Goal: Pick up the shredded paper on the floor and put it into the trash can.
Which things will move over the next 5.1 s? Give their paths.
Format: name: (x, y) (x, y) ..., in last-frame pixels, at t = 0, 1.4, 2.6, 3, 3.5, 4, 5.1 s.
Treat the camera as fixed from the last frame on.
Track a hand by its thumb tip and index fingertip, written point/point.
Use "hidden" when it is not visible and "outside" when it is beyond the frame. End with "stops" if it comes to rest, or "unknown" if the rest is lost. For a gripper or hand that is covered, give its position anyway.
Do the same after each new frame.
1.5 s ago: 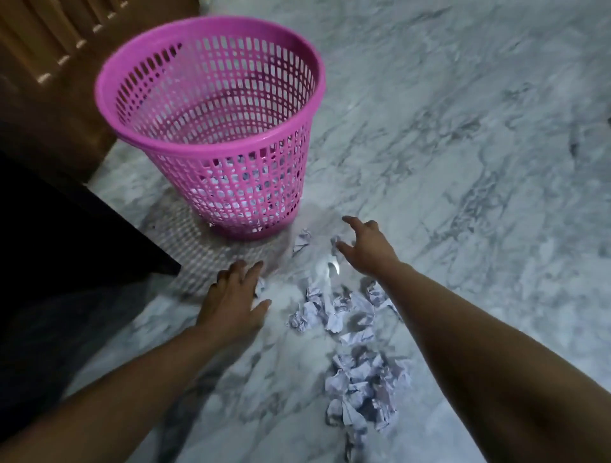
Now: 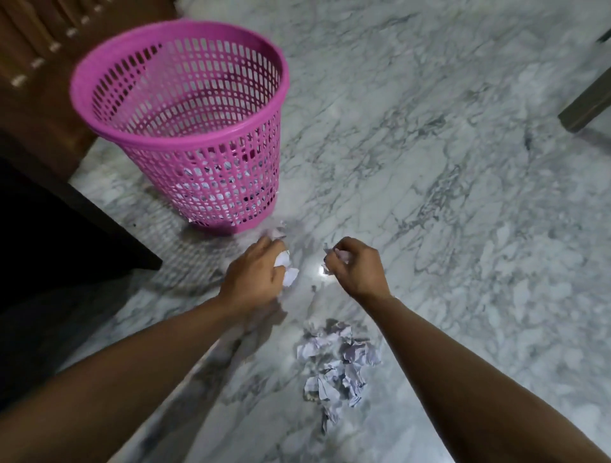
handful of crumpled white paper: (322, 368) (322, 368) (257, 202) (169, 31) hidden hidden hidden
handful of crumpled white paper: (355, 361) (355, 361) (309, 162) (198, 49) hidden hidden hidden
crumpled white paper scrap: (277, 233) (277, 233) (277, 233) (277, 233) (281, 251) (286, 267) (247, 159)
small white paper scrap: (329, 417) (329, 417) (329, 417) (329, 417) (329, 417) hidden (272, 153)
left hand: (280, 267)/(283, 257) (346, 431)/(344, 342) (260, 207)/(263, 197) (172, 41)/(169, 33) (286, 226)/(292, 216) (274, 260)/(283, 248) (252, 165)/(259, 156)
right hand: (328, 256)/(335, 263) (369, 313)/(380, 278) (307, 144)/(325, 150) (179, 34)/(195, 15) (346, 173)/(340, 169) (347, 344)/(355, 345) (272, 162)/(268, 157)

